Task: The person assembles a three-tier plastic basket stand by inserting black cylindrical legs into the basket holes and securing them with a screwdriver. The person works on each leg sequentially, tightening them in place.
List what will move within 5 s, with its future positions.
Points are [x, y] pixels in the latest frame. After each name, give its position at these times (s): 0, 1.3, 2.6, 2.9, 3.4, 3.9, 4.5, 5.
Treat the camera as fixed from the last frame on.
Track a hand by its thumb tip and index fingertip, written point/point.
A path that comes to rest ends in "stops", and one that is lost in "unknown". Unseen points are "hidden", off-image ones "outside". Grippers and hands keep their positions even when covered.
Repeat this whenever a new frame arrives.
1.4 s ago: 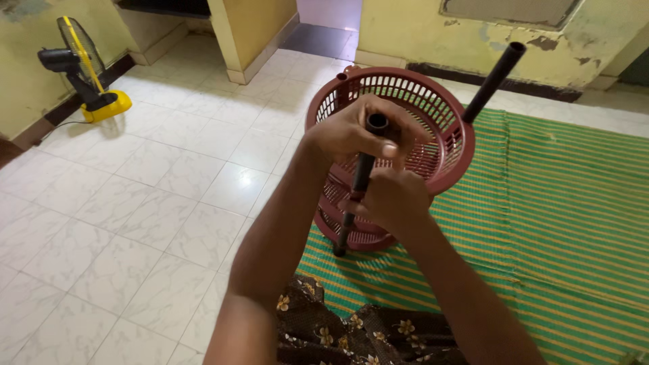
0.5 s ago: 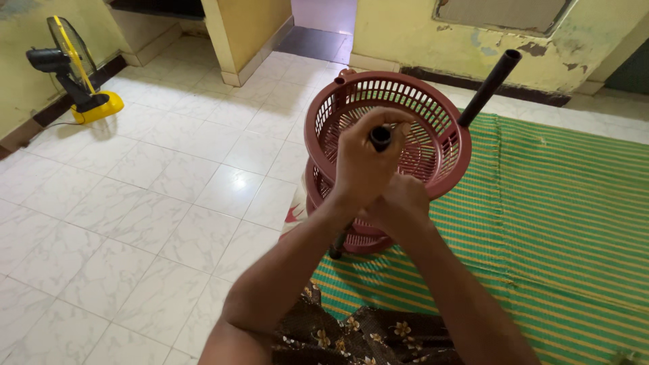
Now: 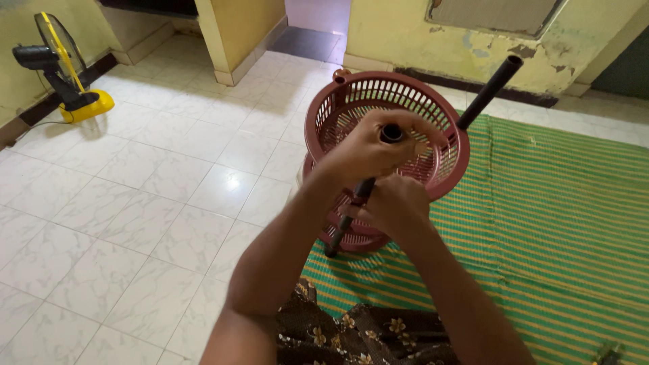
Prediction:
black plastic tube leg: [374, 164] [359, 149] [363, 155] [365, 150] [357, 149] [357, 147] [356, 153] [365, 127]
left hand: [427, 152]/[440, 142] [405, 127]/[412, 121] [401, 132]/[401, 134] [407, 130]/[407, 135] [387, 138]/[384, 145] [378, 156]/[397, 154] [367, 177]/[392, 164] [387, 147]/[373, 115]
right hand: [349, 214]/[372, 202] [345, 210]/[360, 191] [346, 201]/[362, 188] [345, 208]/[364, 192] [340, 209]/[367, 193] [340, 208]/[363, 190] [340, 209]/[353, 182] [354, 188]/[360, 177]

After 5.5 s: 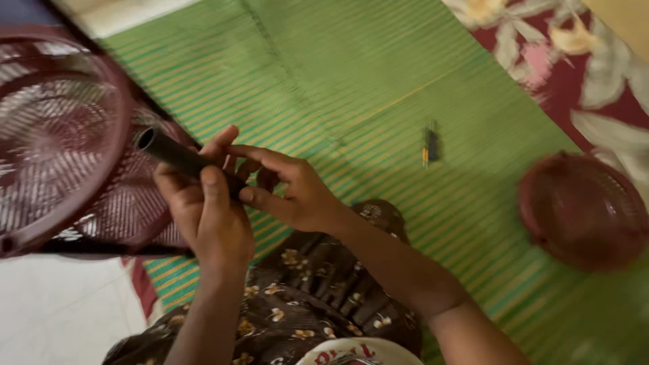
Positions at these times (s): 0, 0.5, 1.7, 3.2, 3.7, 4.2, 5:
maroon tiered plastic basket stand: [76, 157] [76, 157] [76, 157] outside outside outside [61, 200]
black plastic tube leg: [193, 165] [440, 172] [392, 117] stops
black plastic tube leg: hidden hidden hidden [86, 178] [55, 173] [38, 173] [13, 213]
left hand: [208, 170]/[187, 150] [422, 174]/[414, 165] [269, 197]/[259, 183] outside outside outside [53, 186]/[73, 162]
right hand: [244, 198]/[234, 152] [440, 179]/[434, 181] [367, 130]/[359, 124] [106, 233]/[64, 204] [77, 214]/[43, 194] [106, 207]/[100, 178] [135, 242]/[153, 197]

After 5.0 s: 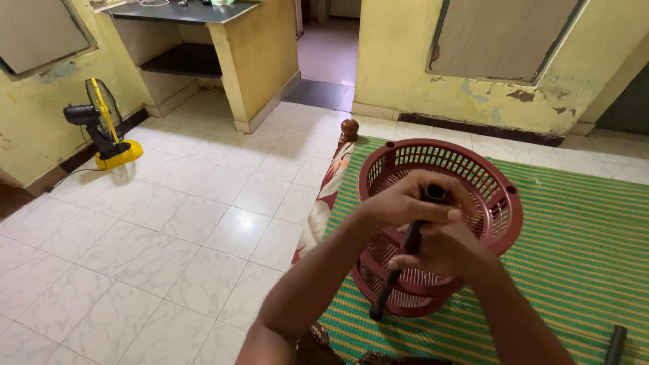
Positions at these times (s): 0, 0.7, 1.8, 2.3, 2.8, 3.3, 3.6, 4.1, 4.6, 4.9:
maroon tiered plastic basket stand: [428, 223] [429, 219] [428, 215] [433, 207] [431, 214] [439, 212] [442, 213] [441, 214] [439, 216] [432, 217]
black plastic tube leg: [423, 216] [418, 224] [416, 225] [436, 216] [435, 225] [439, 228] [439, 226] [438, 221] [431, 217] [431, 218]
left hand: [457, 219]/[468, 214] [453, 225]/[461, 221] [420, 246]/[407, 209] [413, 273]/[392, 241] [421, 259]/[409, 249] [443, 266]/[431, 259] [441, 268]/[432, 262] [441, 269]/[433, 264] [430, 265]/[423, 271] [426, 259]/[418, 258]
right hand: [396, 268]/[420, 250] [390, 270]/[415, 257] [404, 271]/[416, 248] [489, 214]/[447, 166] [467, 194]/[450, 204] [458, 190]/[454, 217] [455, 191]/[454, 217] [451, 193]/[454, 216] [454, 188]/[446, 213] [476, 197]/[445, 178]

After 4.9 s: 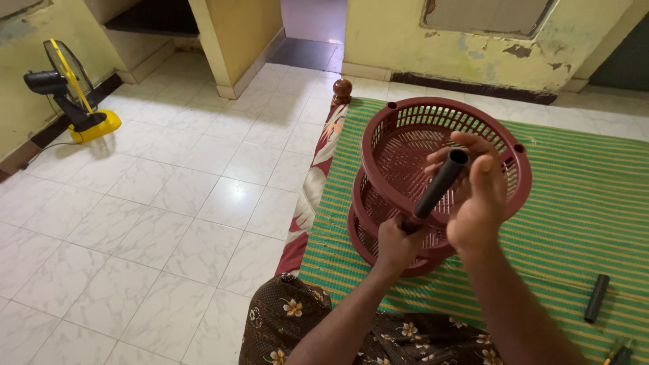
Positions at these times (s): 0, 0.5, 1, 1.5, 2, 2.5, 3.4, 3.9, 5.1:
left hand: [427, 225]/[419, 224] [427, 227]/[420, 228] [428, 226]/[421, 233] [427, 229]/[417, 237] [406, 229]/[372, 193] [427, 219]/[420, 215] [428, 231]/[422, 234] [426, 225]/[418, 217] [429, 223]/[421, 224]
right hand: [490, 162]/[455, 142] [477, 164]/[446, 152] [465, 155]/[449, 176] [463, 159]/[459, 182] [478, 164]/[448, 137] [473, 157]/[450, 161] [466, 162]/[459, 184] [483, 172]/[458, 140] [470, 147]/[432, 165]

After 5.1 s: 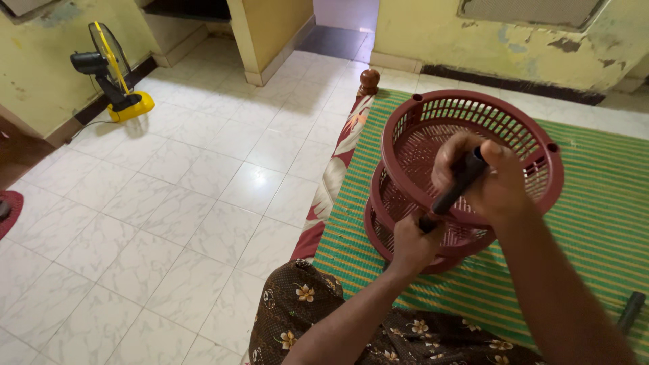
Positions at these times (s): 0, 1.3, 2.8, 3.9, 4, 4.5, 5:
left hand: [442, 220]/[434, 221] [446, 220]/[438, 221] [440, 211]/[436, 192] stops
right hand: [491, 144]/[449, 161] [486, 137]/[464, 156] [504, 152]/[463, 145] [496, 149]/[453, 155] [508, 169]/[474, 149] [497, 161]/[461, 173] [499, 152]/[450, 178]

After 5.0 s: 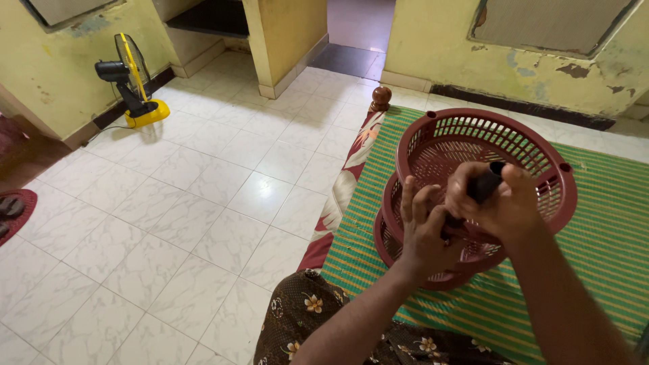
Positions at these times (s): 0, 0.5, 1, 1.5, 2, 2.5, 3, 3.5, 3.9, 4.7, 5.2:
right hand: [516, 168]/[466, 193] [516, 166]/[487, 180] [508, 162]/[487, 190] [506, 171]/[476, 173] [507, 166]/[492, 194] [507, 174]/[484, 159] [495, 172]/[487, 194] [518, 180]/[481, 165] [488, 168]/[474, 188] [512, 172]/[485, 169] [506, 163]/[499, 193]

